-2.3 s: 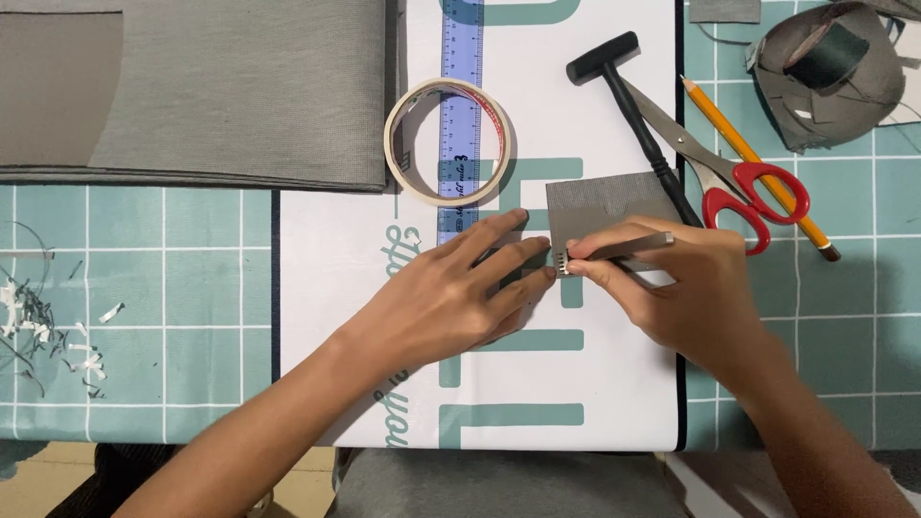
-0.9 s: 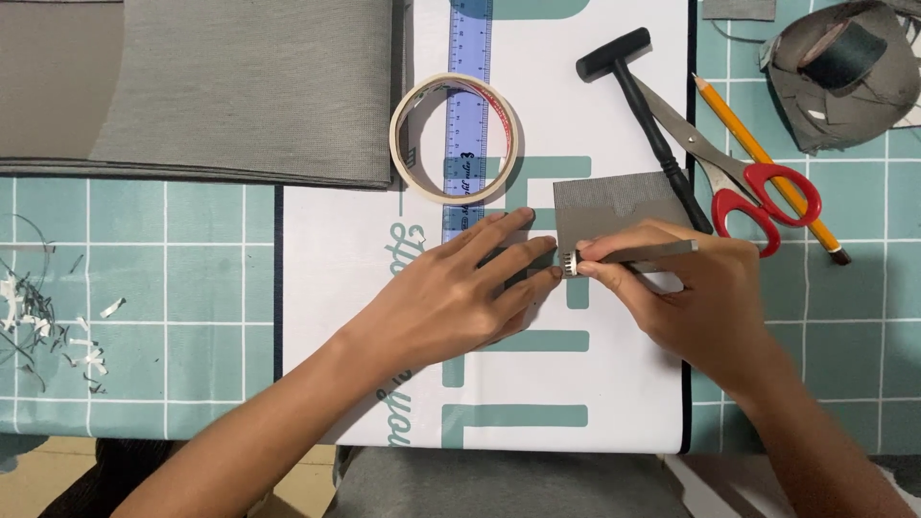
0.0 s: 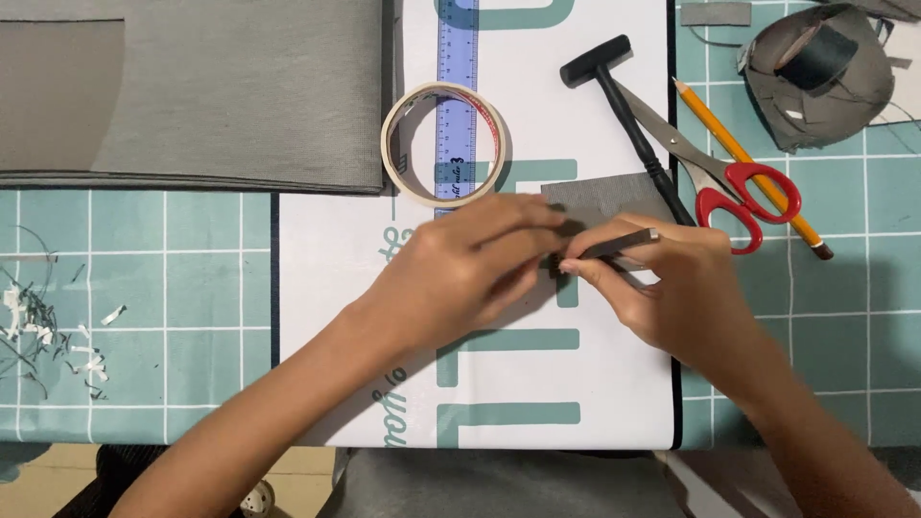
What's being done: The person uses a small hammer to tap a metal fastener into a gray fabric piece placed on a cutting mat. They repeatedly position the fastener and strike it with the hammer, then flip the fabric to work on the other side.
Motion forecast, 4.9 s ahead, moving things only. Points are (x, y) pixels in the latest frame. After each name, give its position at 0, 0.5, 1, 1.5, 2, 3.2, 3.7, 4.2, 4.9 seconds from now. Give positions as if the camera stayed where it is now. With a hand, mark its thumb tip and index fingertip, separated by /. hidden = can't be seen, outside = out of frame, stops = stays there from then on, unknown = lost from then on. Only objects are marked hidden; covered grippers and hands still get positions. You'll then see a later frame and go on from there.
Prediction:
small black hammer: (638, 138) (638, 138) (638, 138) (638, 138) (638, 138) (687, 287) (734, 247) outside outside
metal pronged stitching chisel: (610, 248) (618, 252) (619, 256) (593, 251) (578, 260) (567, 257) (572, 252) (583, 255) (585, 257)
left hand: (547, 259)/(558, 244) (539, 283)/(552, 260) (536, 280)/(548, 260) (578, 278)/(582, 234) (586, 269)/(588, 249) (577, 275)/(573, 252) (576, 274)/(570, 251) stops
right hand: (562, 270)/(587, 259) (569, 272)/(575, 251) (570, 266)/(579, 251) (568, 275)/(579, 254) (585, 275)/(589, 241) (792, 354)/(772, 321) (826, 329)/(817, 327) (899, 377)/(855, 382) (829, 340)/(811, 350)

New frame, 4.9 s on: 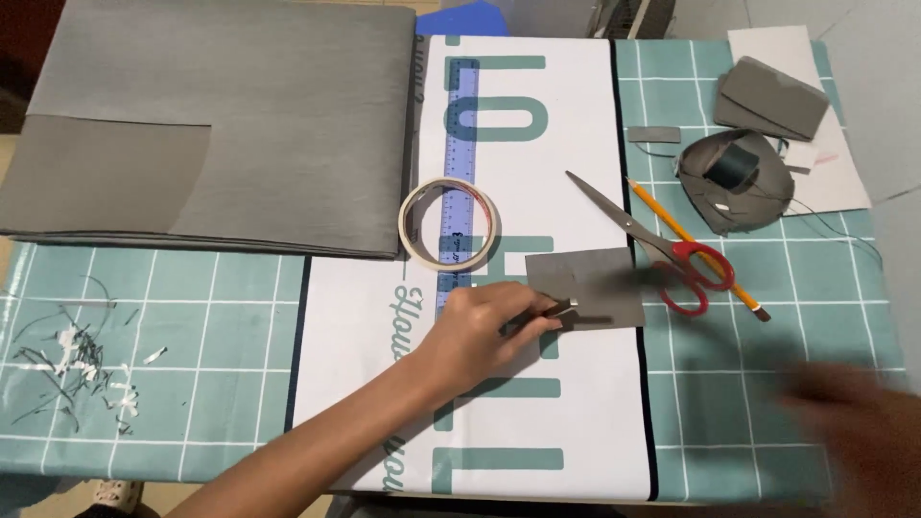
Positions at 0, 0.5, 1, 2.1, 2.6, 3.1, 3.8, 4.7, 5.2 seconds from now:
small black hammer: (866, 287) (894, 277) (726, 184) (582, 185) (565, 213) stops
metal pronged stitching chisel: (560, 308) (557, 301) (556, 306) (559, 309) (552, 303) (586, 296) (599, 289) (639, 255) (638, 267)
small gray fabric card holder piece: (586, 289) (586, 289) (586, 289) (586, 289) (586, 289) (586, 289) (586, 289) (572, 271) (563, 282)
left hand: (556, 322)/(547, 309) (555, 322)/(541, 312) (556, 323)/(540, 315) (553, 324)/(551, 312) (551, 329)/(539, 301) (519, 329)/(524, 327) (503, 317)/(520, 309) (532, 339)/(548, 322) (545, 351)/(549, 308)
right hand: (782, 391)/(772, 402) (841, 366)/(813, 366) (665, 160)/(664, 268) (574, 197)/(585, 203) (547, 325)/(537, 293) (554, 310)/(550, 299) (567, 305)/(576, 311) (607, 256)/(600, 261) (600, 276)/(601, 265)

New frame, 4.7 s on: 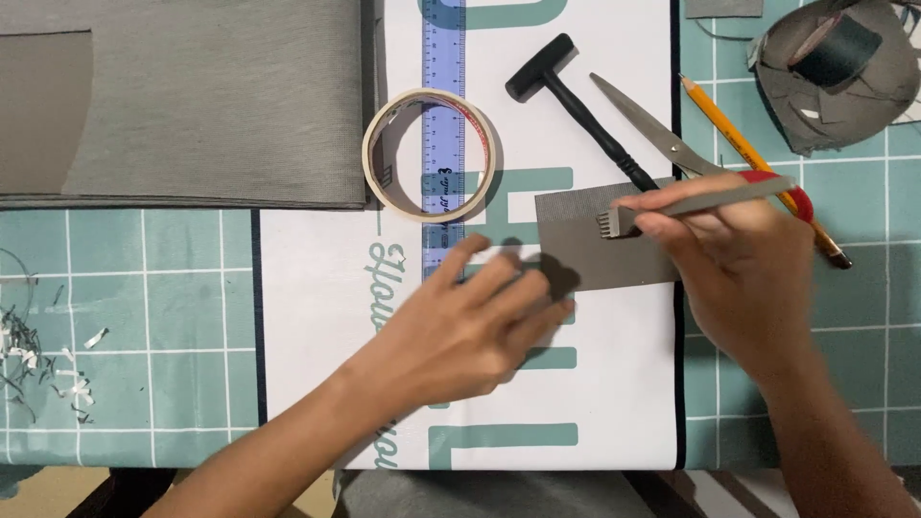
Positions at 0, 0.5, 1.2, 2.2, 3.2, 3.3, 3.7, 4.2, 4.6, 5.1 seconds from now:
metal pronged stitching chisel: (694, 204) (692, 224) (605, 214) (603, 222) (600, 224) (599, 224) (603, 215) (602, 211) (601, 213) (592, 220)
small gray fabric card holder piece: (602, 242) (587, 254) (597, 280) stops
left hand: (541, 314)/(563, 295) (558, 330)/(565, 277) (556, 352)/(558, 312) stops
right hand: (648, 207)/(637, 212) (636, 236)/(639, 220) (570, 231)/(568, 225) (570, 230)/(567, 228) (568, 234)/(570, 240) (567, 236)/(571, 242) (565, 231)/(581, 247) (565, 229)/(585, 241) (563, 233)/(576, 239) (562, 232)/(579, 254)

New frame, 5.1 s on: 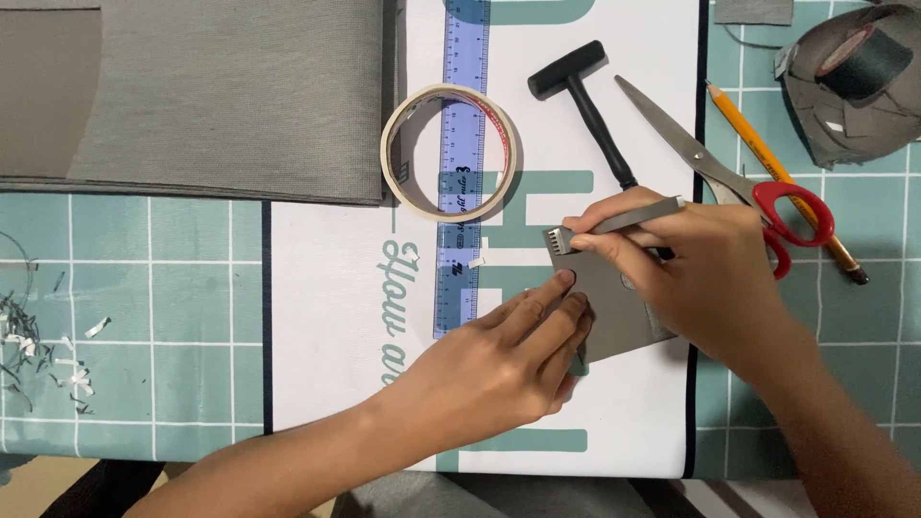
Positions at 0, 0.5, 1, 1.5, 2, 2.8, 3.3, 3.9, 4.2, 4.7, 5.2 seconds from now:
small black hammer: (609, 147) (609, 147) (609, 147) (609, 147) (609, 147) (609, 147) (609, 147) (609, 147) (609, 147) (773, 160) (826, 241)
metal pronged stitching chisel: (614, 223) (616, 226) (612, 231) (612, 225) (602, 235) (594, 232) (598, 226) (588, 235) (584, 238) (572, 241) (566, 242)
left hand: (570, 359)/(578, 314) (570, 362)/(578, 316) (569, 359)/(577, 316) (570, 361)/(577, 316) (571, 361)/(579, 314) (523, 270)/(539, 244) (490, 268)/(538, 240) (586, 252)/(584, 229) (580, 257)/(575, 236) (569, 256)/(558, 246) (566, 255)/(554, 246)
right hand: (584, 234)/(599, 257) (584, 237)/(608, 260) (584, 237)/(592, 251) (583, 236)/(596, 250) (577, 250)/(579, 236) (565, 250)/(575, 238) (567, 247)/(578, 240) (584, 251)/(593, 215) (616, 210)/(645, 186) (828, 266)/(834, 167) (874, 359)/(856, 316)

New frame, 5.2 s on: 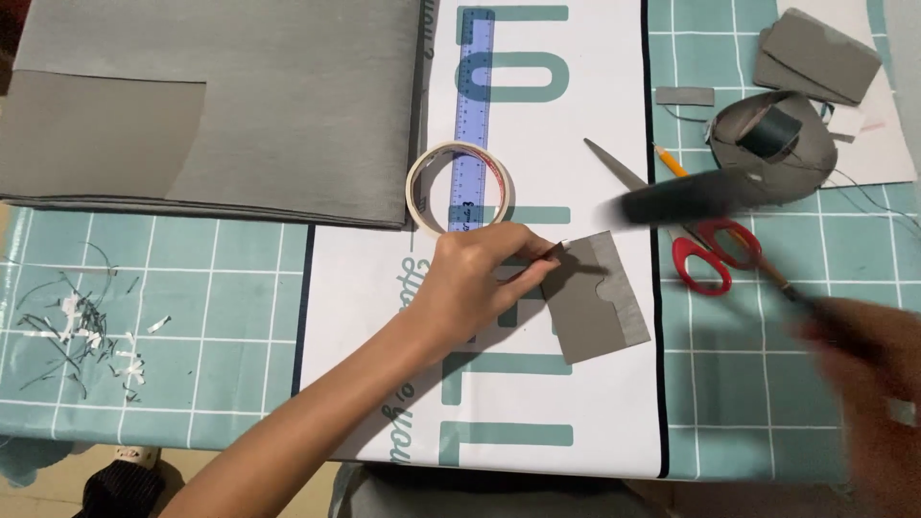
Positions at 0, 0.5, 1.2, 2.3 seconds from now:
small black hammer: (763, 263) (681, 292) (849, 255) (679, 281)
right hand: (807, 353)/(791, 321) (782, 331)/(751, 316) (773, 403)/(751, 370) (760, 350)/(760, 349)

